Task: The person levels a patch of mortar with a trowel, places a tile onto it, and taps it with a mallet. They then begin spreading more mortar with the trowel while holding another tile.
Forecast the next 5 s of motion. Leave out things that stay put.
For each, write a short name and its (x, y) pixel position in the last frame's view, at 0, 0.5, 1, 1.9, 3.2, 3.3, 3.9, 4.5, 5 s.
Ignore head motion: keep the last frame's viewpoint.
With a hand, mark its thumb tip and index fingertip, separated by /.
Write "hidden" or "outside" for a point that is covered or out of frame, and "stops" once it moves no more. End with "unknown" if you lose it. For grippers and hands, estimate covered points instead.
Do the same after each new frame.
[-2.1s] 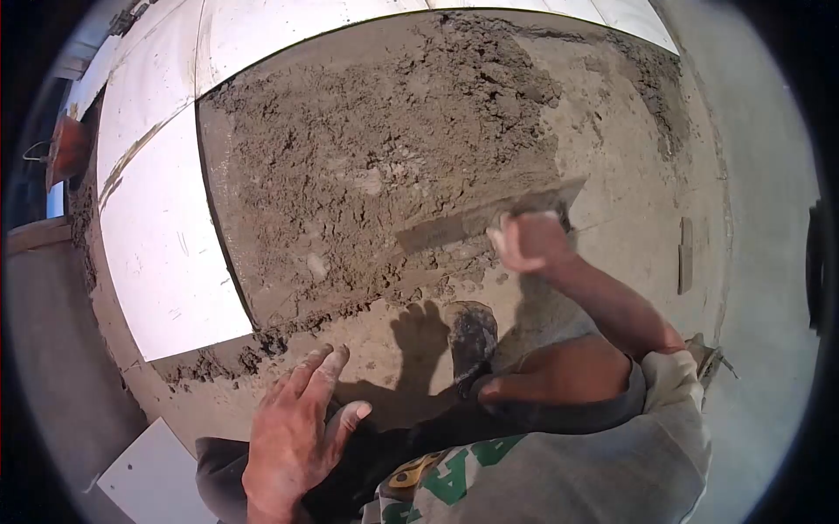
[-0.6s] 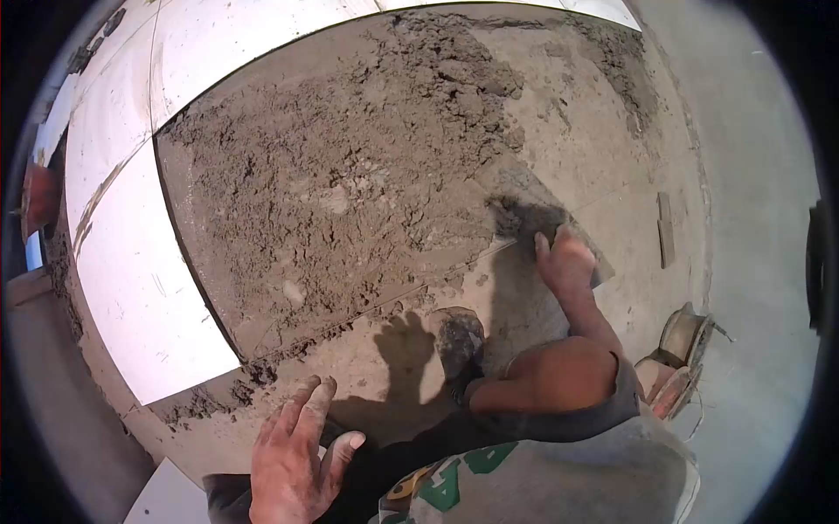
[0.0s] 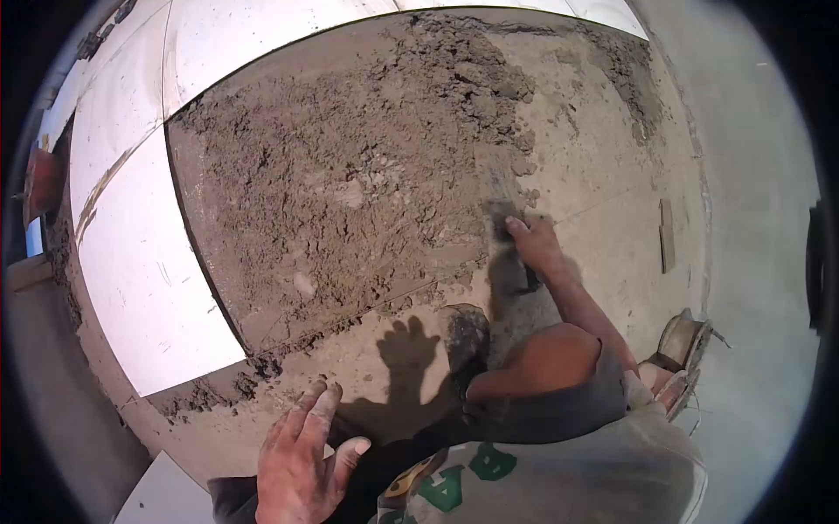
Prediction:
rectangular metal trowel: (511, 220) (411, 237) (421, 251) (460, 104) (484, 92) (456, 99) (371, 146) (435, 87) (348, 119)
left hand: (356, 441)/(334, 392) (320, 463)/(298, 417) (369, 471)/(327, 421) (353, 481)/(314, 430) (306, 464)/(277, 418) (299, 460)/(273, 415) (301, 454)/(276, 409) (307, 450)/(281, 404) (237, 412)/(228, 376)
right hand: (507, 222)/(517, 226) (412, 245)/(434, 244) (417, 272)/(427, 247) (451, 94)/(475, 94) (475, 71)/(487, 93) (450, 80)/(466, 96) (351, 127)/(372, 142) (426, 68)/(448, 74) (338, 109)/(365, 106)

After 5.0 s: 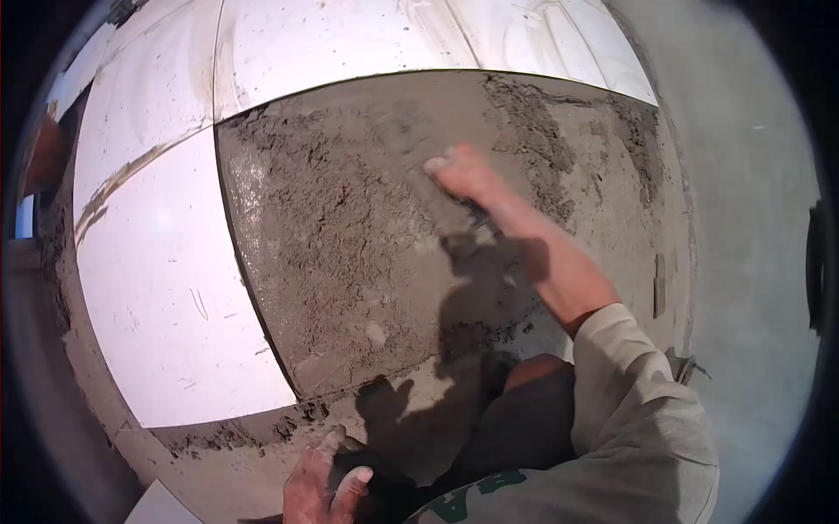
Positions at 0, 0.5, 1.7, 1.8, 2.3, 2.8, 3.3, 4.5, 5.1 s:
rectangular metal trowel: (433, 173) (414, 306) (335, 248) (337, 264) (393, 258) (327, 160) (397, 154) (330, 258) (388, 329)
left hand: (358, 473)/(340, 437) (421, 498)/(385, 459) (373, 497)/(334, 454) (382, 506)/(353, 463) (414, 472)/(381, 433) (406, 475)/(368, 430) outside/(370, 502) outside/(329, 493) outside/(461, 490)
right hand: (429, 162)/(447, 162) (411, 310)/(425, 298) (321, 237)/(345, 249) (330, 256)/(355, 261) (405, 268)/(410, 262) (330, 164)/(337, 155) (389, 154)/(415, 145) (331, 258)/(347, 232) (396, 337)/(389, 315)

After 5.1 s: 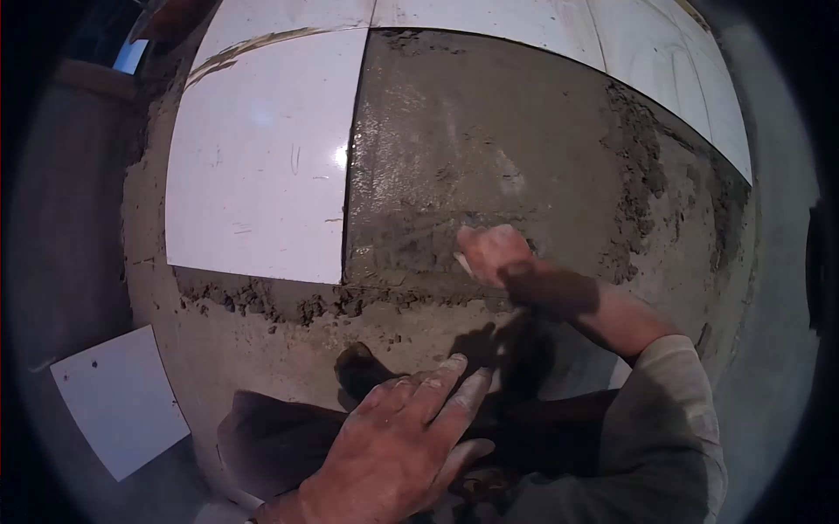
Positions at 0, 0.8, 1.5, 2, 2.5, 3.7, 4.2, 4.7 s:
rectangular metal trowel: (459, 249) (533, 266) (561, 209) (589, 216) (588, 273) (563, 165) (623, 168) (577, 157)
left hand: (488, 453)/(493, 373) (492, 444)/(487, 378) (520, 402)/(508, 339) (535, 404)/(520, 343) (540, 418)/(535, 358) (546, 393)/(529, 334) (526, 409)/(509, 348) (486, 405)/(483, 349)
right hand: (463, 259)/(465, 237) (537, 282)/(549, 268) (567, 228)/(580, 223) (586, 231)/(601, 226) (586, 279)/(594, 273) (566, 173)/(565, 171) (621, 156)/(629, 162) (579, 145)/(584, 148)

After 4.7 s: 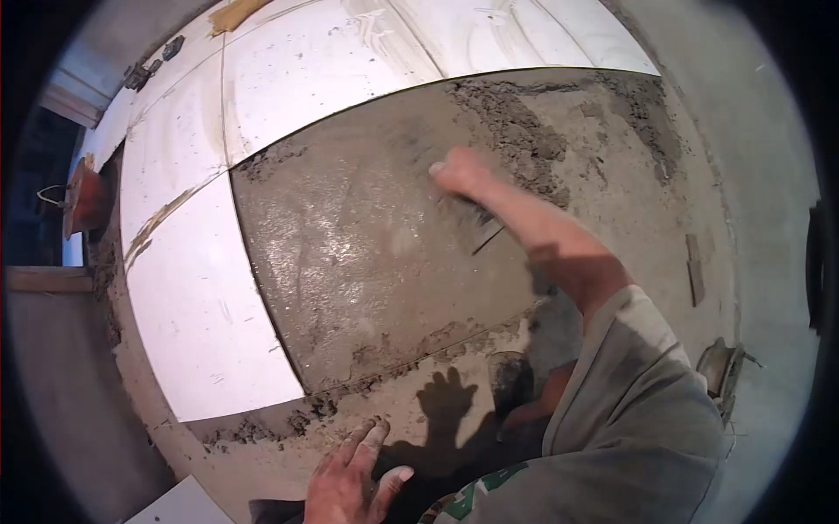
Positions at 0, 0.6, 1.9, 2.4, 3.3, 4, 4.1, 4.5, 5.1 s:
rectangular metal trowel: (446, 183) (545, 223) (569, 237) (341, 143) (290, 239) (263, 223) (265, 229) (289, 214) (297, 214)
left hand: (404, 471)/(381, 428) (446, 467)/(430, 424) (450, 461)/(420, 415) (415, 480)/(392, 431) (317, 423)/(312, 390) (308, 448)/(304, 424) (312, 451)/(309, 427) (319, 459)/(313, 432) (313, 473)/(303, 435)
right hand: (439, 173)/(450, 169) (551, 237)/(558, 246) (571, 233)/(579, 244) (363, 153)/(374, 141) (271, 224)/(295, 236) (247, 205)/(266, 225) (249, 214)/(266, 235) (276, 197)/(292, 218) (288, 192)/(299, 214)

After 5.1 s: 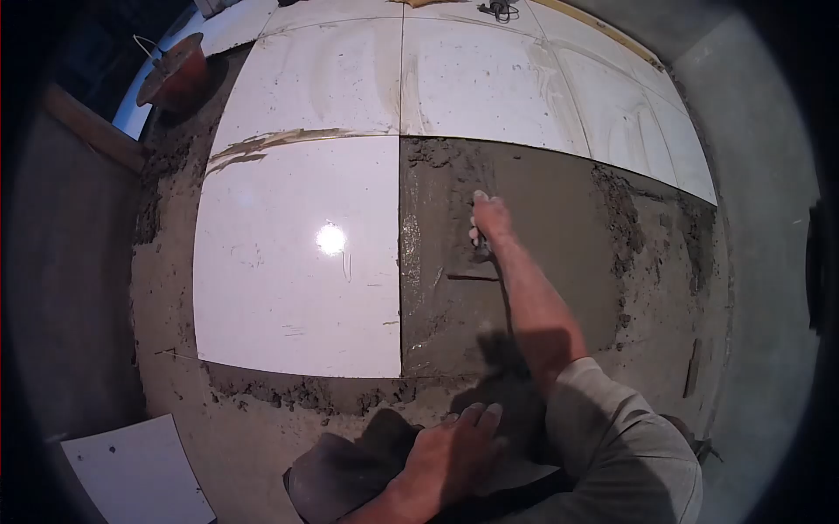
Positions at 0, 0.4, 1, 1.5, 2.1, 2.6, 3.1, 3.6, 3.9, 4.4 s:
rectangular metal trowel: (473, 214) (445, 211) (448, 217) (427, 208) (447, 215) (458, 208) (525, 216) (502, 216) (478, 209) (480, 215)
left hand: (501, 441)/(493, 407) (506, 437)/(499, 407) (525, 436)/(521, 409) (501, 431)/(508, 401) (515, 438)/(515, 422) (534, 430)/(536, 405) (568, 418)/(565, 390) (567, 418)/(560, 392) (553, 428)/(544, 402) (561, 432)/(555, 404)
right hand: (477, 192)/(474, 214) (442, 191)/(440, 215) (443, 199)/(451, 217) (417, 191)/(425, 209) (440, 194)/(448, 214) (448, 191)/(460, 205) (518, 196)/(522, 210) (498, 197)/(499, 217) (466, 192)/(477, 202) (469, 197)/(479, 212)

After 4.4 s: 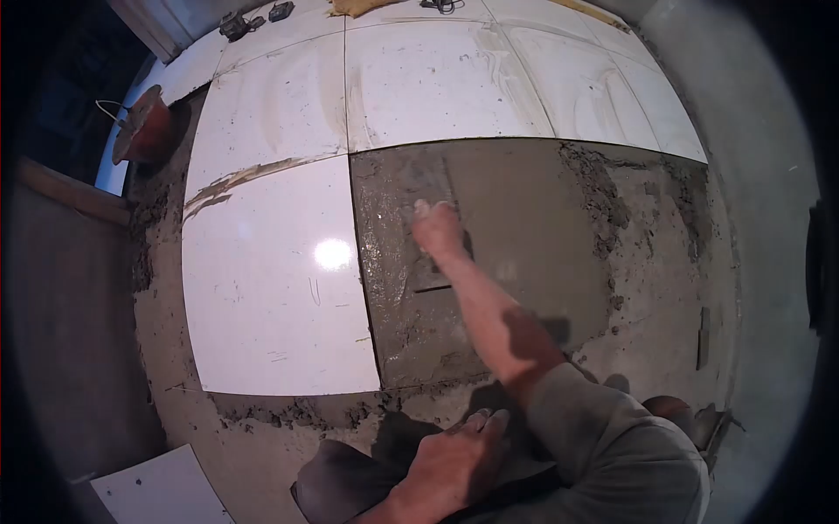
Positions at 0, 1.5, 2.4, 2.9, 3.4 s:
rectangular metal trowel: (434, 220) (585, 221) (453, 311) (564, 330) (564, 308)
left hand: (513, 448)/(507, 417) (549, 418)/(541, 388) (533, 473)/(528, 438) (557, 488)/(556, 458) (563, 448)/(555, 419)
right hand: (418, 205)/(434, 217) (584, 203)/(587, 214) (458, 311)/(466, 291) (587, 340)/(591, 317) (560, 318)/(567, 303)

